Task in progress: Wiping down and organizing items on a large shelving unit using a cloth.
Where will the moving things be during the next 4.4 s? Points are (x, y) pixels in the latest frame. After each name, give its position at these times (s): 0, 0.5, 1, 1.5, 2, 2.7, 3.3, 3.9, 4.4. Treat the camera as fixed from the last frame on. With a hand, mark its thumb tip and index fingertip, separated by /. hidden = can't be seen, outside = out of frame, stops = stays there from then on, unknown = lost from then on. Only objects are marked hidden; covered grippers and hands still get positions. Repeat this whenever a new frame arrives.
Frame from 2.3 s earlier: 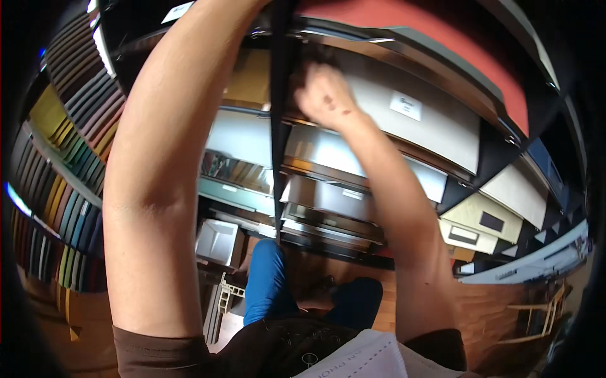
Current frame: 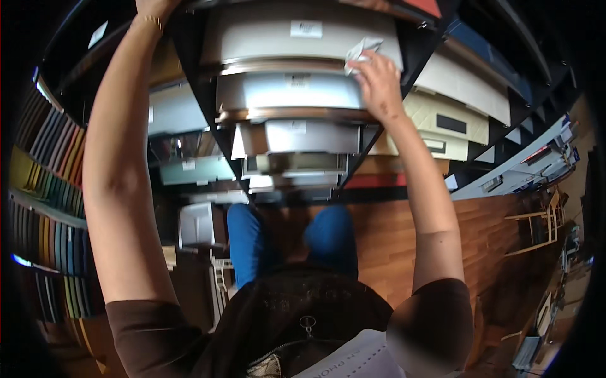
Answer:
white cleaning cloth: (363, 52) (367, 59) (363, 52) (308, 117) (379, 83) (233, 74) (210, 117) (205, 128) (156, 93)
right hand: (360, 76)/(350, 65) (367, 80)/(357, 69) (359, 74)/(351, 62) (309, 120)/(305, 101) outside/(450, 11) (440, 4)/(460, 15) (440, 5)/(463, 18) (438, 5)/(451, 11) (443, 11)/(463, 20)

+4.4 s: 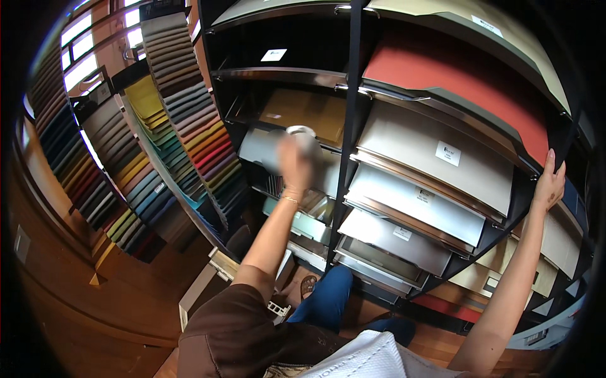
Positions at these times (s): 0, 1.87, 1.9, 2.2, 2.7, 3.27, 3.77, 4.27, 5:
white cleaning cloth: (302, 138) (251, 128) (254, 127) (290, 138) (327, 159) (331, 135) hidden hidden hidden
left hand: (301, 157)/(301, 144) (248, 125)/(248, 122) (253, 126)/(253, 122) (293, 145)/(293, 142) (323, 171)/(330, 162) (336, 157)/(334, 152) (343, 135)/(339, 120) (291, 109)/(288, 100) (276, 101)/(275, 93)

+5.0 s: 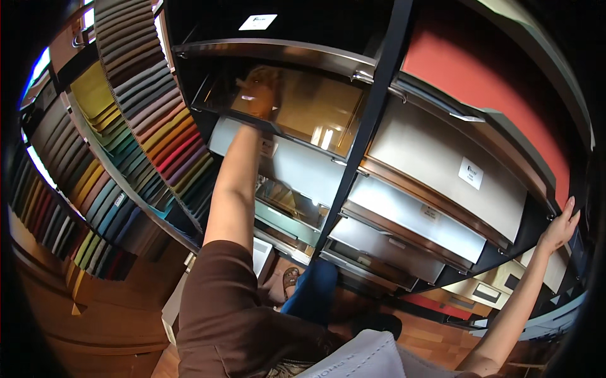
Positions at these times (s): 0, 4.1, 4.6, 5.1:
white cleaning cloth: hidden (251, 155) (247, 155) (311, 195)
left hand: (277, 80)/(277, 70) (245, 146)/(245, 145) (239, 149)/(239, 145) (306, 189)/(305, 183)

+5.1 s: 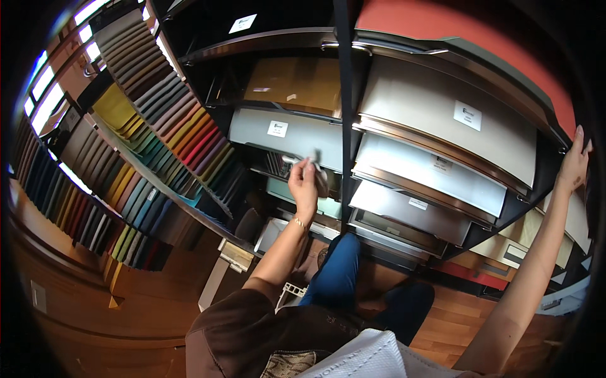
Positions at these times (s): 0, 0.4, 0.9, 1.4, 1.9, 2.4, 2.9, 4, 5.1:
white cleaning cloth: (315, 170) (319, 98) (347, 119) (357, 185) (435, 175) (419, 163) hidden hidden (434, 187)
left hand: (310, 164)/(308, 160) (336, 121)/(312, 97) (351, 145)/(364, 129) (355, 202)/(353, 179) (356, 183)/(352, 173) (361, 161)/(353, 126) (358, 159)/(354, 134) (355, 161)/(352, 138) (353, 156)/(350, 135)

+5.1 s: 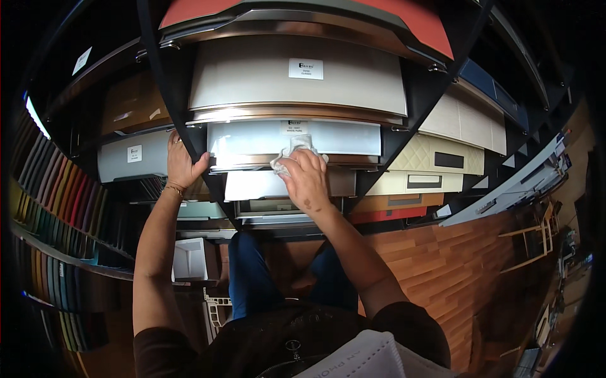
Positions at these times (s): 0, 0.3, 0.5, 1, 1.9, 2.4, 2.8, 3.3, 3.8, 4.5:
white cleaning cloth: (295, 153) (356, 157) (347, 156) (306, 157) (254, 159) (339, 182) hidden hidden hidden hidden
left hand: (207, 155)/(199, 135) (208, 156)/(198, 133) (210, 156)/(202, 135) (210, 156)/(198, 129) (214, 156)/(198, 126) (224, 154)/(208, 144) (222, 151)/(205, 119) (223, 150)/(207, 118) (214, 159)/(193, 128) (229, 246)/(213, 231)
right hand: (284, 177)/(283, 163) (347, 173)/(348, 161) (336, 167)/(339, 157) (304, 175)/(300, 159) (265, 178)/(246, 167) (343, 193)/(337, 184) (292, 177)/(296, 166) (335, 156)/(340, 150) (238, 170)/(241, 165) (236, 188)/(229, 173)

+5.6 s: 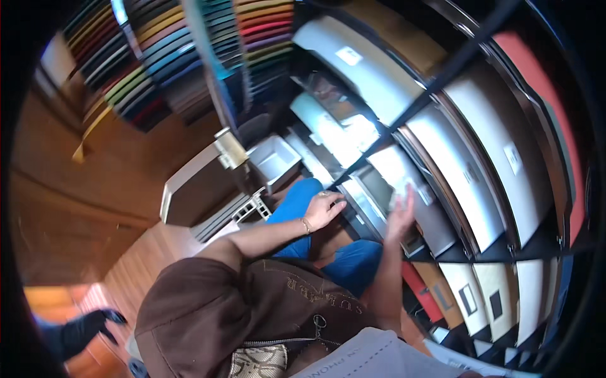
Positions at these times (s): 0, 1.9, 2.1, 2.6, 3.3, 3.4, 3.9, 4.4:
white cleaning cloth: (401, 192) hidden hidden hidden (356, 144) (354, 147) (353, 169) (391, 200)
left hand: (344, 205)/(344, 196) (327, 81)/(324, 76) (390, 116)/(395, 110) (315, 68)/(311, 64) (360, 139)/(363, 150) (358, 136)/(356, 147) (350, 152)/(357, 161) (388, 177)/(394, 184)
right hand: (397, 197)/(409, 185) (535, 260)/(533, 263) (535, 267)/(535, 268) (533, 270)/(534, 272) (534, 268)/(533, 274) (533, 266)/(525, 279) (532, 254)/(526, 266) (531, 251)/(531, 259)

